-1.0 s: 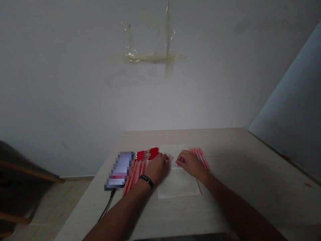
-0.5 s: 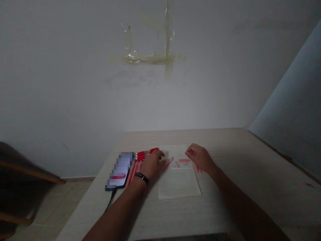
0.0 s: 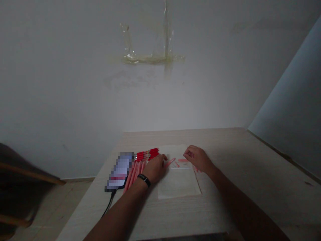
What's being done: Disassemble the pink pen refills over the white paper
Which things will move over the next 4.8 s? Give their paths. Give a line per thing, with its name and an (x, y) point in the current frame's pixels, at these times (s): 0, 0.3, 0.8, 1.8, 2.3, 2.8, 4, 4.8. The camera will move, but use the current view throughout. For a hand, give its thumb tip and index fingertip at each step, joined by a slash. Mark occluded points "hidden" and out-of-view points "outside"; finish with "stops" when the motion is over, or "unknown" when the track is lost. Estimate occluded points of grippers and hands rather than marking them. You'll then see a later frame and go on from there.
left hand: (166, 166)/(167, 162) (167, 164)/(168, 160) (166, 161)/(165, 157) (161, 154)/(163, 154) (162, 156)/(164, 155) (163, 157)/(165, 156) (164, 158)/(167, 156) (171, 164)/(175, 166)
right hand: (185, 155)/(186, 157) (185, 155)/(186, 157) (187, 155)/(189, 157) (191, 151)/(195, 157) (192, 152)/(196, 158) (192, 152)/(194, 158) (191, 153)/(192, 157) (178, 165)/(179, 164)

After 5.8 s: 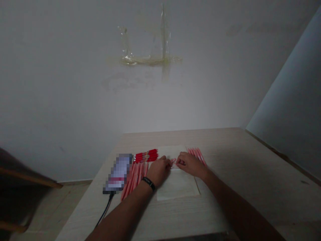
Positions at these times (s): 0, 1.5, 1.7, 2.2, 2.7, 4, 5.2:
left hand: (169, 165)/(172, 168) (172, 164)/(173, 165) (172, 164)/(172, 164) (173, 164)/(173, 164) (168, 162)/(168, 160) (168, 164)/(170, 162) (166, 165)/(168, 164)
right hand: (178, 164)/(178, 165) (175, 165)/(175, 164) (175, 165)/(175, 164) (174, 165)/(175, 165) (181, 159)/(181, 160) (183, 157)/(183, 157) (184, 158)/(180, 156)

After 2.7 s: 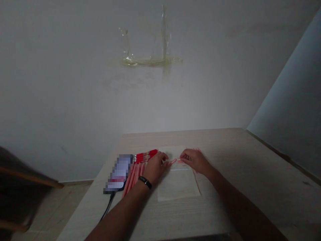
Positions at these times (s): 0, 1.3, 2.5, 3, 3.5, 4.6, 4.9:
small pink pen tip: (176, 161) (176, 158) hidden (170, 153) hidden hidden hidden
white pen refill: (181, 169) (181, 169) (181, 169) (181, 169) (179, 170) (175, 167) (174, 165)
left hand: (168, 163)/(168, 161) (168, 164)/(171, 163) (166, 165)/(168, 164) (167, 163)/(170, 159) (167, 167)/(169, 161) (171, 170)/(174, 169) (168, 167)/(170, 167)
right hand: (181, 160)/(182, 160) (184, 157)/(183, 157) (184, 158)/(180, 156) (183, 163)/(183, 163) (185, 170)/(185, 170) (182, 167)/(181, 167) (187, 160)/(188, 162)

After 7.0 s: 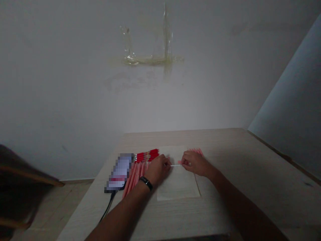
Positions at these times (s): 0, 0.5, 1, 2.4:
short pink pen sleeve: (182, 162) (182, 162) (183, 162) (186, 157)
right hand: (184, 164)/(185, 165) (184, 162)/(184, 160) (185, 162)/(186, 161) (189, 157)/(189, 157)

